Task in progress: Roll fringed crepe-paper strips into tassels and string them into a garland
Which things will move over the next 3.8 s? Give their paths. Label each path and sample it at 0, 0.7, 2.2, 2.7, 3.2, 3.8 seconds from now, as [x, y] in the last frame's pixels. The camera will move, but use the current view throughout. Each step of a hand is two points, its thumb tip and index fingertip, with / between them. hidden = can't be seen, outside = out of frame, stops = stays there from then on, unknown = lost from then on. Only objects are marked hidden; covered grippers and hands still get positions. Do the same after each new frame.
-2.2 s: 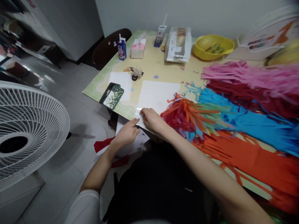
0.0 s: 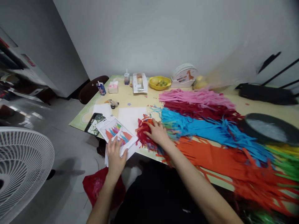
printed packaging bag: [118, 135] [122, 129] [132, 149] [153, 167] [149, 124] [186, 142]
multicolored tassel garland bundle: [154, 133] [161, 149] hidden hidden hidden hidden
left hand: [124, 149]/[122, 140] [129, 144]/[130, 140] [116, 135]/[116, 136] [129, 152]/[131, 140] [132, 147]/[123, 134] [165, 165]/[155, 149]
right hand: [146, 130]/[147, 122] [163, 150]/[151, 138] unknown

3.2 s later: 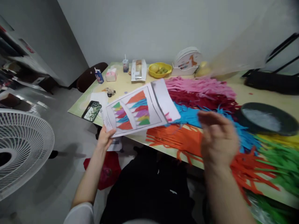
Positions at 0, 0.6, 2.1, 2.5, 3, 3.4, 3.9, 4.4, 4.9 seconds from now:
printed packaging bag: [138, 110] [170, 127] [168, 160] [167, 167] [168, 170] [168, 172] [168, 174] [168, 175] [169, 177]
left hand: [119, 130]/[115, 120] [148, 146]/[143, 133] [154, 138]/[152, 132] [153, 144]/[152, 143] [156, 146]/[153, 141] [156, 147]/[160, 145] [160, 149]/[162, 147] [160, 151]/[162, 149] [157, 151]/[162, 151]
right hand: [187, 128]/[183, 115] [170, 139]/[171, 134] [194, 149]/[191, 147] [191, 155]/[191, 149] [188, 157]/[187, 152] [191, 159]/[182, 155] [187, 159]/[180, 154] [187, 159]/[180, 156] [188, 162]/[180, 159]

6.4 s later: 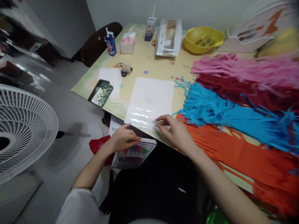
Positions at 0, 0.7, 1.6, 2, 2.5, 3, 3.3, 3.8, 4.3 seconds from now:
printed packaging bag: [134, 154] [130, 146] [132, 150] [154, 172] outside outside outside outside outside
clear tape strip: [142, 116] [138, 112] [142, 109] [178, 138] [220, 169] [219, 167] hidden hidden hidden
left hand: [139, 142]/[141, 142] [139, 137]/[142, 138] [139, 137]/[140, 136] [150, 147]/[154, 143] [206, 166]/[207, 162] [207, 165]/[199, 161] [225, 184]/[218, 173] [259, 185]/[265, 165] [207, 152]/[211, 150]
right hand: [158, 126]/[156, 122] [146, 117]/[141, 114] [147, 113]/[147, 107] [185, 135]/[189, 120] [222, 171]/[226, 158] [222, 173]/[214, 164] [236, 183]/[222, 175] outside outside

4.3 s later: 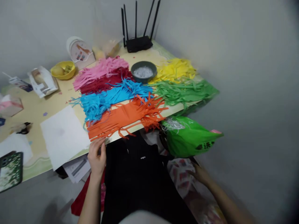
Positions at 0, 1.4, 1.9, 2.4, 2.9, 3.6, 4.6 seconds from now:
orange fringed crepe-paper strip: [125, 115] [125, 118] [77, 121] [89, 130] [106, 123] [109, 125] [106, 129]
left hand: [104, 144]/[106, 140] [120, 118]/[120, 118] [43, 126]/[44, 127] [79, 141]/[81, 139] [86, 135]/[89, 132] [87, 134]/[92, 127] [93, 139]/[90, 133]
right hand: [183, 165]/[185, 166] [130, 125]/[126, 123] [134, 109]/[132, 110] [95, 140]/[82, 122] [121, 117]/[109, 118] [127, 118]/[108, 118] [111, 124]/[107, 120]

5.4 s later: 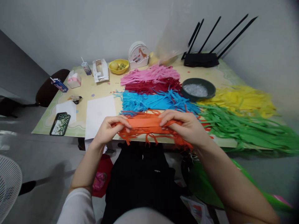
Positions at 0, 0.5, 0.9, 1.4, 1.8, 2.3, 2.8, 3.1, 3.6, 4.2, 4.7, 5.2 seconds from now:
left hand: [128, 125]/[131, 128] [133, 124]/[133, 123] [132, 124]/[133, 122] [125, 125]/[128, 129] [134, 126]/[132, 121] [134, 124]/[135, 124] [128, 125]/[130, 128] [137, 130]/[142, 127] [138, 126]/[138, 125] [133, 126]/[133, 124] [133, 126]/[129, 130] [138, 126]/[139, 124]
right hand: [164, 123]/[161, 127] [157, 122]/[154, 121] [155, 121]/[155, 120] [155, 124]/[150, 126] [152, 123]/[147, 120] [151, 122]/[147, 121] [154, 124]/[149, 127] [155, 127]/[147, 133] [154, 125]/[147, 124] [151, 125]/[151, 126] [150, 124]/[152, 128] [153, 130]/[142, 128]

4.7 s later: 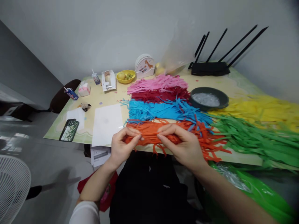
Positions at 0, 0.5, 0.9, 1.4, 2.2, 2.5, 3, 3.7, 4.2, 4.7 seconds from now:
orange fringed crepe-paper strip: [149, 137] [150, 137] [161, 152] [157, 141] [161, 140] [160, 137] [159, 138] [151, 139] [150, 145] [151, 147]
left hand: [141, 136]/[137, 140] [146, 136]/[147, 134] [143, 148]/[150, 147] [150, 135]/[154, 133] [153, 125]/[154, 132] [156, 126]/[157, 131] [155, 125]/[154, 126] [148, 134]/[150, 135] [148, 137]/[151, 137] [149, 138]/[149, 136]
right hand: [159, 135]/[161, 139] [162, 141]/[150, 139] [156, 148]/[152, 153] [154, 136]/[153, 137] [197, 98]/[200, 100] [206, 100]/[203, 100] [176, 108]/[174, 107] [150, 132]/[150, 133] [150, 134]/[149, 136] [150, 133]/[150, 138]

